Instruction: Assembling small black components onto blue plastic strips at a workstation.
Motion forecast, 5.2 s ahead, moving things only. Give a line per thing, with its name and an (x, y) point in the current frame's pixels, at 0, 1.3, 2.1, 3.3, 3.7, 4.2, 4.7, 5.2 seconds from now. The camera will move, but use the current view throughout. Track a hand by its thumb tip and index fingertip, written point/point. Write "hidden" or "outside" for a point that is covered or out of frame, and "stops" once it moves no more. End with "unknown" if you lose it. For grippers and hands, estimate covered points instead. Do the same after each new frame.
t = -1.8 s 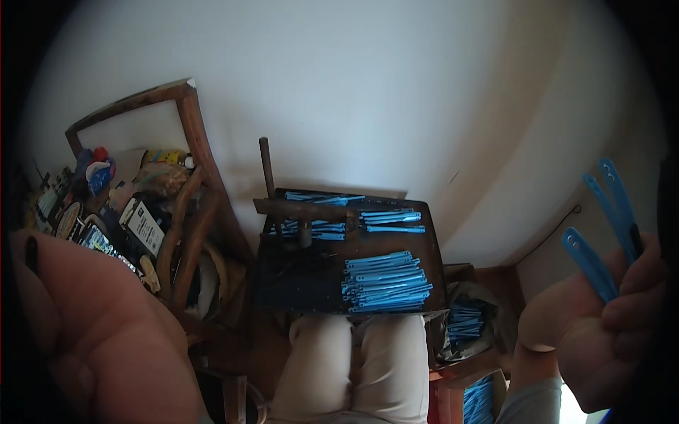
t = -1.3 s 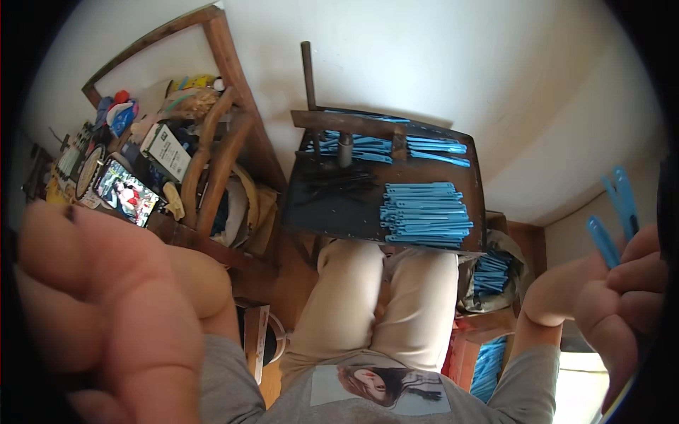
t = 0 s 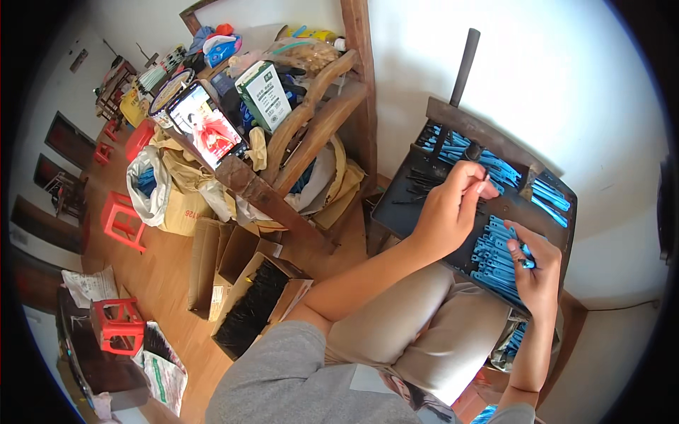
bunch of blue plastic strips: (524, 253) (520, 208) (527, 214) (533, 209) (534, 211) (542, 228) (572, 222) (561, 209)
left hand: (479, 184)/(480, 180) (493, 193)/(496, 184) (498, 193)/(500, 184) (501, 194)/(503, 190) (501, 195)/(503, 191) (498, 239)/(497, 232) (481, 231)/(481, 224) (474, 224)/(476, 217)
right hand: (514, 246)/(511, 225) (510, 206)/(512, 190) (514, 205)/(522, 190) (513, 197)/(514, 184) (511, 199)/(515, 187) (519, 214)/(529, 214) (575, 204)/(566, 198) (558, 185)/(548, 187)

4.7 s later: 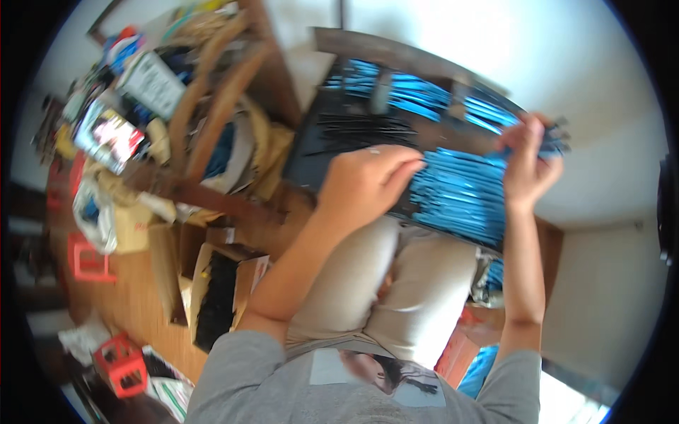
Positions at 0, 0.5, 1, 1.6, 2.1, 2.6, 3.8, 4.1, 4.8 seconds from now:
bunch of blue plastic strips: (530, 141) (514, 127) (494, 127) (470, 130) (487, 129) stops
single blue plastic strip: hidden hidden hidden hidden (468, 156) (458, 158) (468, 171) (504, 181) (516, 204)
thin black plastic component: hidden hidden hidden hidden hidden hidden (375, 130) (423, 133) (452, 178)
left hand: (416, 166)/(415, 157) (406, 159)/(407, 151) (407, 159)/(408, 151) (409, 160)/(410, 153) (384, 152)/(386, 141) (376, 153)/(382, 146) (368, 140)/(372, 126) (403, 147)/(404, 130) (441, 188)/(431, 187)
right hand: (531, 120)/(517, 114) (505, 100)/(493, 104) (479, 125)/(491, 116) (475, 142)/(478, 121) (467, 162)/(459, 144) (466, 164)/(468, 155) (446, 163)/(455, 147) (447, 151)/(456, 132) (472, 173)/(479, 163)

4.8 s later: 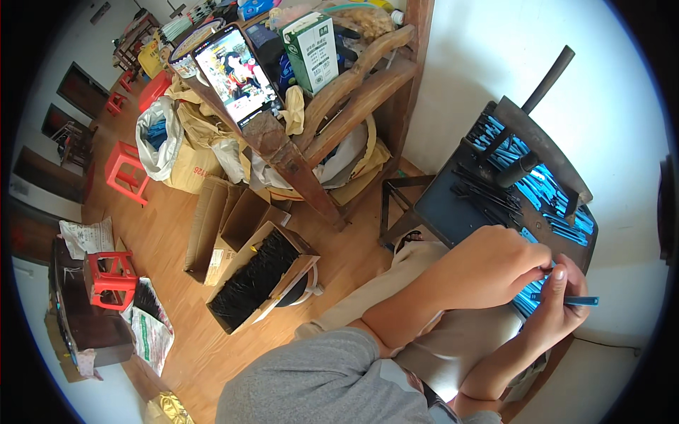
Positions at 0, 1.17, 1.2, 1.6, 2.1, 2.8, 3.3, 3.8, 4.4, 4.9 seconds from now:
right hand: (557, 268)/(561, 261) (563, 276)/(564, 272) (563, 276)/(564, 272) (562, 277)/(561, 272) (556, 279)/(560, 273) (559, 277)/(562, 271) (559, 277)/(561, 271) (556, 276)/(559, 270) stops

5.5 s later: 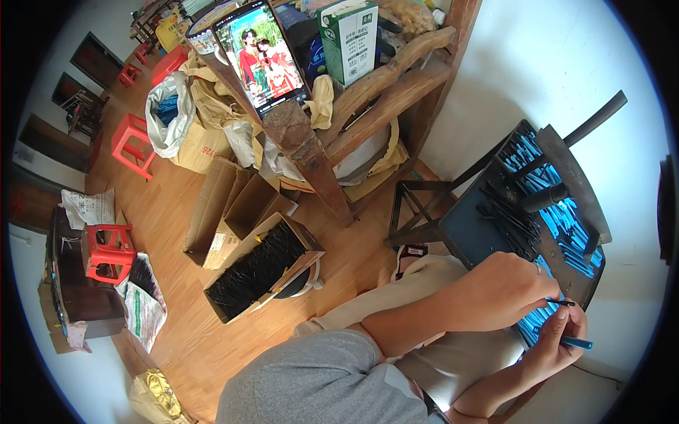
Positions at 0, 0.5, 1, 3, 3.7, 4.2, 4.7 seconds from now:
single blue plastic strip: (569, 340) (569, 340) (567, 336) (565, 302) stops
thin black plastic component: (557, 302) (558, 302) (562, 287) (560, 267) stops
left hand: (542, 303)/(543, 295) (541, 303)/(542, 296) (549, 289)/(552, 283) (553, 272)/(554, 263) stops
right hand: (560, 313)/(565, 307) (561, 312)/(564, 306) (588, 348)/(575, 297) (565, 297)/(562, 286) stops

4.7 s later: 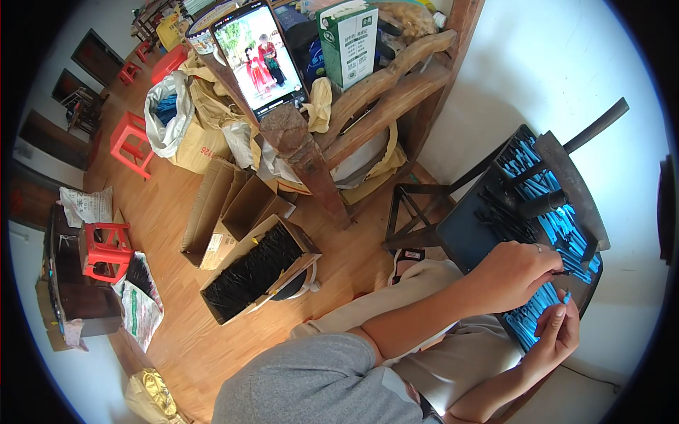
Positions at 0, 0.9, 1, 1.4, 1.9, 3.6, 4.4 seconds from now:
thin black plastic component: (558, 273) (559, 273) (559, 273) (565, 271) (565, 257) (565, 249) (564, 246)
left hand: (551, 279)/(553, 270) (551, 279)/(554, 270) (550, 279)/(553, 270) (557, 276)/(559, 268) (557, 261)/(560, 253) (560, 258)/(559, 249) (558, 254)/(557, 247)

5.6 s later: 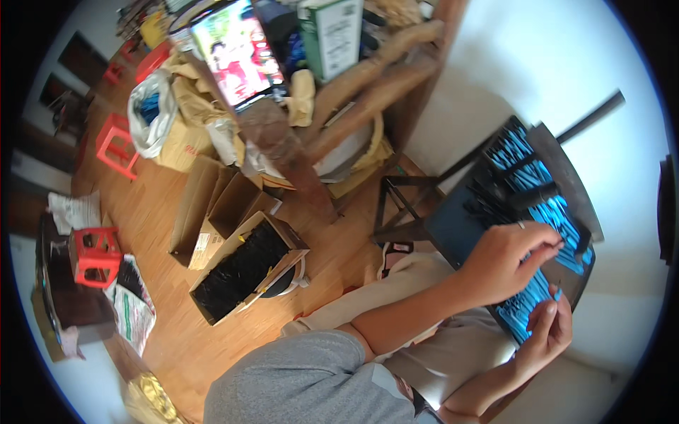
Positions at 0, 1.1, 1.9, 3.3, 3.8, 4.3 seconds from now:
single blue plastic strip: (555, 301) (561, 255) (569, 263) stops
right hand: (549, 304)/(553, 287) (559, 257)/(554, 259) (565, 262)/(561, 258) stops

